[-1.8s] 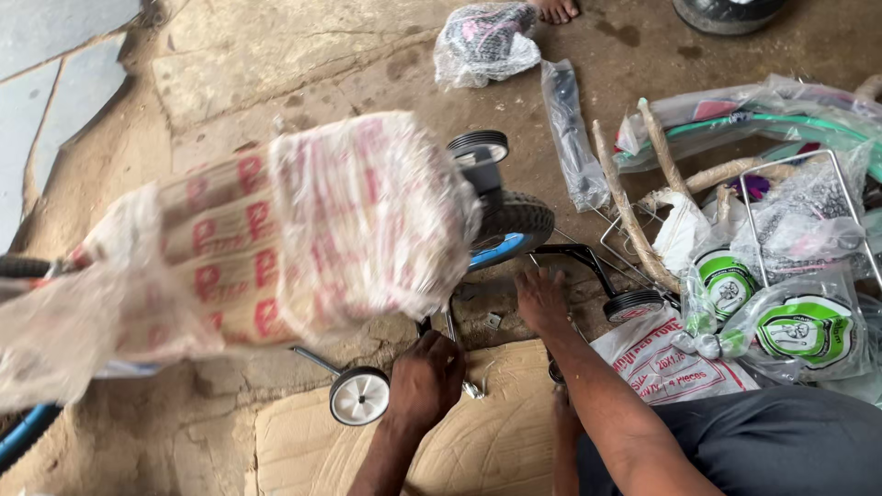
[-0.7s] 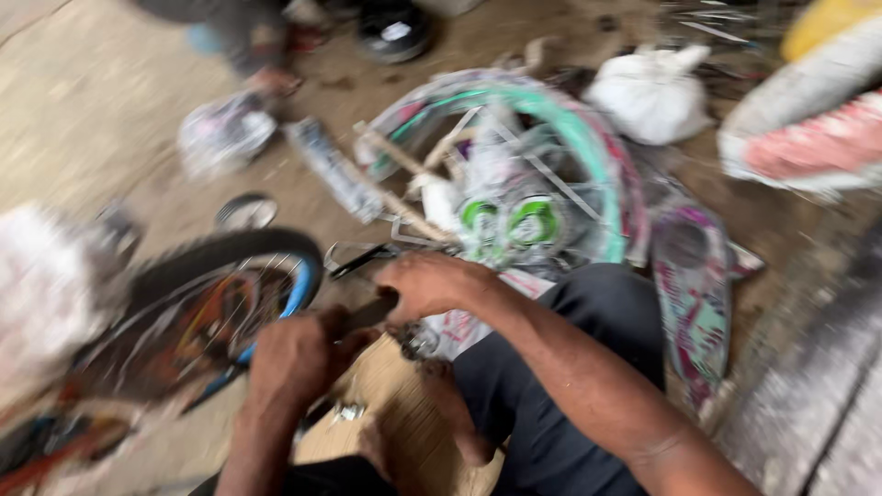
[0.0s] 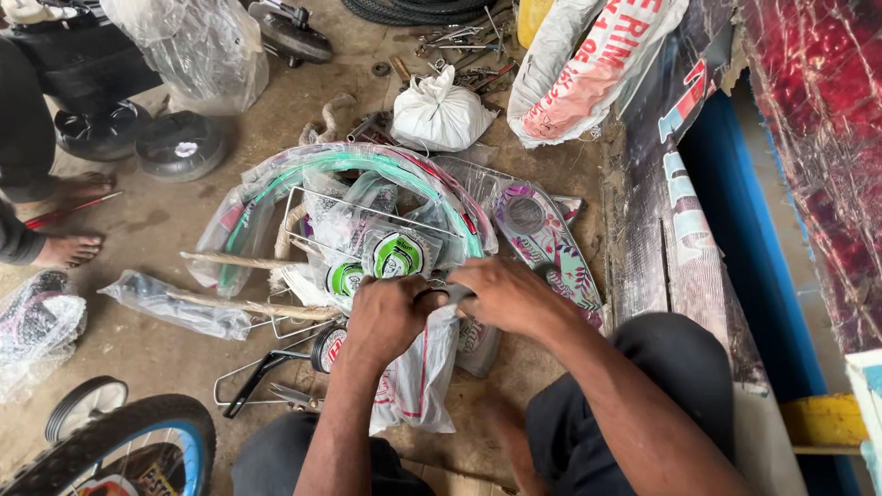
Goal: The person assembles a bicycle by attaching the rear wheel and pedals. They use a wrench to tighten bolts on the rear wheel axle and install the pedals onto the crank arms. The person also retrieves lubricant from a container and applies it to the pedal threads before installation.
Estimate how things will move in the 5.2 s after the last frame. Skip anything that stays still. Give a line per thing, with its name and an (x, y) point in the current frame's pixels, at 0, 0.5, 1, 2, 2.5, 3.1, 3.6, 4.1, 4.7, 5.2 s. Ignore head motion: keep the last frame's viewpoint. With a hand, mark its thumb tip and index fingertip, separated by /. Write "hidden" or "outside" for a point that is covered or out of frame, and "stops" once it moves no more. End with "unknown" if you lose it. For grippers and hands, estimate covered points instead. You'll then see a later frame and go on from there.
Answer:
flat steel open-ended wrench: (444, 292) (456, 303) (468, 342) hidden hidden (569, 165) (558, 198) outside outside outside
left hand: (441, 299)/(426, 298) (417, 319)/(411, 318) (457, 360)/(440, 364) (468, 398)/(461, 407) (454, 354)/(447, 364) (537, 203)/(520, 211) (529, 249)/(494, 242) (496, 8)/(480, 34) outside outside
right hand: (467, 309)/(461, 292) (489, 298)/(485, 279) (508, 332)/(508, 323) (490, 451)/(490, 438) (541, 403)/(536, 394) (598, 111)/(584, 116) (601, 143)/(586, 152) outside outside outside

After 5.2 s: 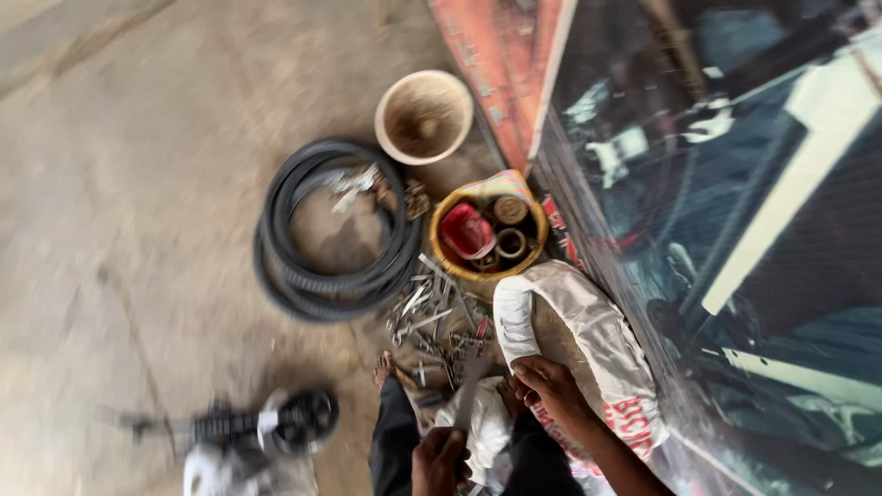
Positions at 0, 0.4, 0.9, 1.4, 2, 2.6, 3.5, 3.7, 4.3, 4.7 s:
flat steel open-ended wrench: (466, 404) (424, 366) (451, 384) (457, 380) (464, 375) (451, 377) (444, 353) (440, 357) (438, 353) (435, 351)
red plastic tray: (466, 230) (466, 230) (490, 241) (473, 357) (572, 354) stops
round open grease tin: (510, 244) (510, 244) (510, 244) (510, 244) (510, 244) (510, 244) (457, 321) (453, 321) (450, 322) (445, 317)
left hand: (456, 433)/(463, 439) (427, 376)/(432, 385) (452, 388)/(457, 396) (465, 388)/(470, 392) (469, 378)/(467, 388) (465, 369)/(468, 370) (456, 357)/(462, 357) (454, 356)/(461, 356) (449, 353)/(455, 351) (446, 351)/(456, 350)
right hand: (521, 368)/(514, 374) (479, 311)/(476, 322) (497, 264)/(506, 266) (499, 383)/(506, 381) (538, 366)/(545, 361) (544, 238)/(551, 240) (484, 347)/(488, 339) (477, 345)/(481, 345) (475, 226)/(518, 215) (476, 227)/(500, 212)

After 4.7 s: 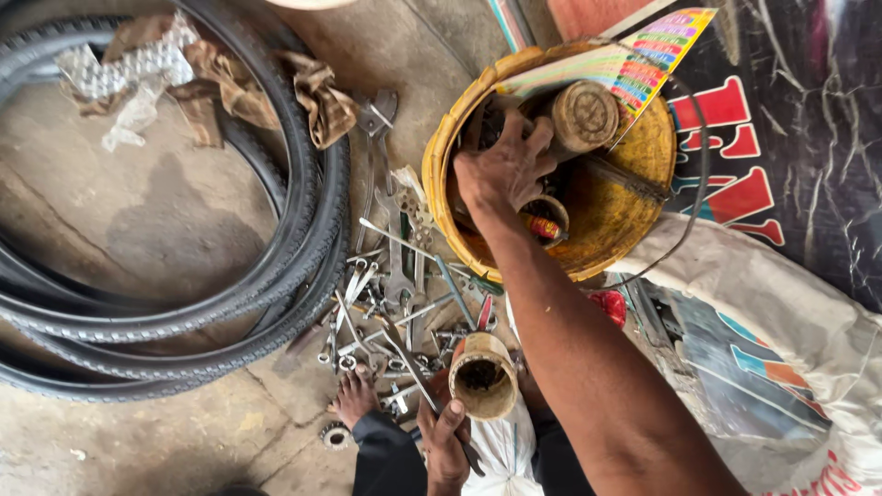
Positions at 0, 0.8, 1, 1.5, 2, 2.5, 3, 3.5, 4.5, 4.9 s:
flat steel open-ended wrench: (426, 393) (425, 393) (408, 387) (395, 437) outside outside outside outside outside outside
round open grease tin: (482, 378) (479, 377) (474, 388) (510, 457) outside outside outside outside outside outside
rectangular plastic box of nuts and bolts: (489, 138) (531, 186) (545, 304) (676, 477) outside outside outside outside outside outside
left hand: (457, 398)/(453, 372) (453, 396)/(450, 368) (441, 396)/(437, 368) (451, 461)/(426, 405) outside/(452, 468) outside outside outside outside outside
right hand: (460, 149)/(507, 112) (508, 187)/(535, 164) (529, 323)/(552, 275) (639, 483)/(658, 456) outside outside outside outside outside outside

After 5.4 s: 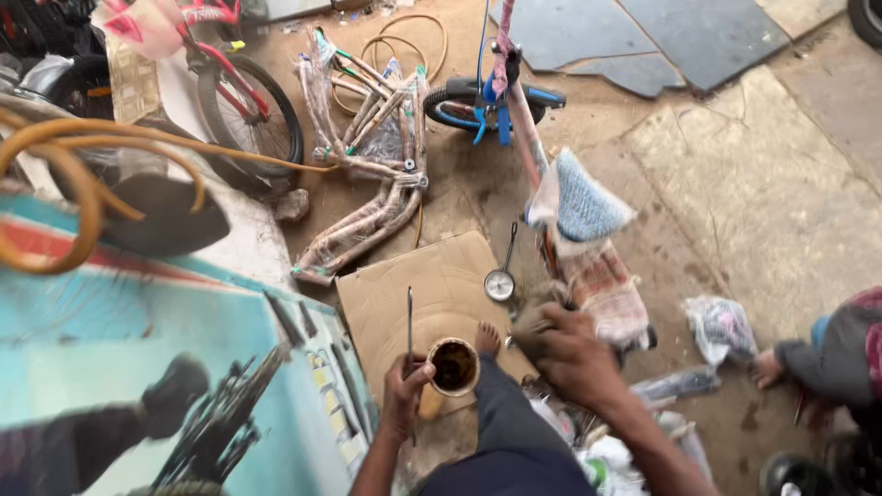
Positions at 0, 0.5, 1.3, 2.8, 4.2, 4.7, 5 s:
flat steel open-ended wrench: (411, 355) (411, 253) (423, 275) (469, 246) (435, 265) (438, 269) (441, 271)
round open grease tin: (452, 366) (446, 277) (433, 299) (469, 269) stops
rectangular plastic box of nuts and bolts: (543, 321) (517, 229) (486, 386) (485, 300) stops
small oil bottle with red cap: hidden hidden (502, 398) (487, 306) (490, 268) (413, 200) (203, 146)
left hand: (430, 370)/(426, 367) (427, 261)/(425, 266) (433, 272)/(426, 290) (474, 258)/(468, 255) (443, 277)/(441, 270) (408, 242)/(405, 239) (382, 228)/(381, 228)
right hand: (545, 360)/(539, 346) (517, 257)/(508, 252) (458, 389)/(460, 380) (478, 277)/(477, 278) (480, 276)/(493, 264) (407, 216)/(421, 205) (206, 156)/(200, 142)

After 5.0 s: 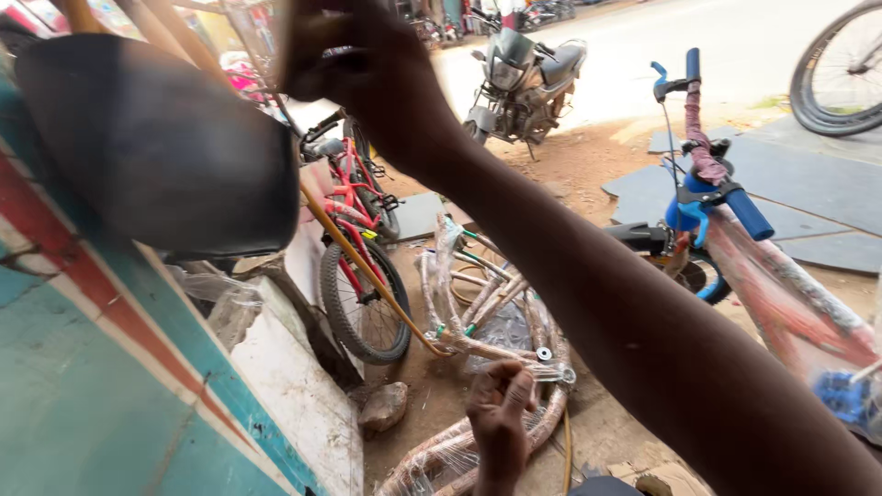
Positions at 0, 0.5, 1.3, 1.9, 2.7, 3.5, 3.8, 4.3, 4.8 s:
left hand: (527, 379)/(526, 378) (742, 477)/(735, 448) outside outside outside outside outside outside outside
right hand: (299, 71)/(298, 27) (774, 436)/(775, 419) outside outside outside outside outside outside outside

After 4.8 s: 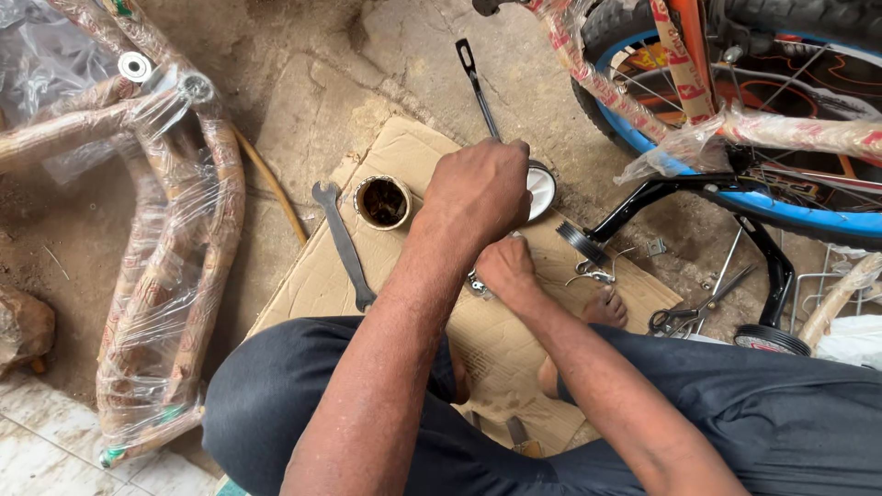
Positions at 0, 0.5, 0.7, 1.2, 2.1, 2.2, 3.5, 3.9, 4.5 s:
right hand: (479, 254)/(484, 255) (441, 258)/(441, 218) (462, 239)/(472, 204) (444, 236)/(467, 192) (456, 223)/(474, 185) (454, 240)/(468, 199) (470, 218)/(483, 200) (469, 224)/(482, 205) (466, 225)/(480, 192)

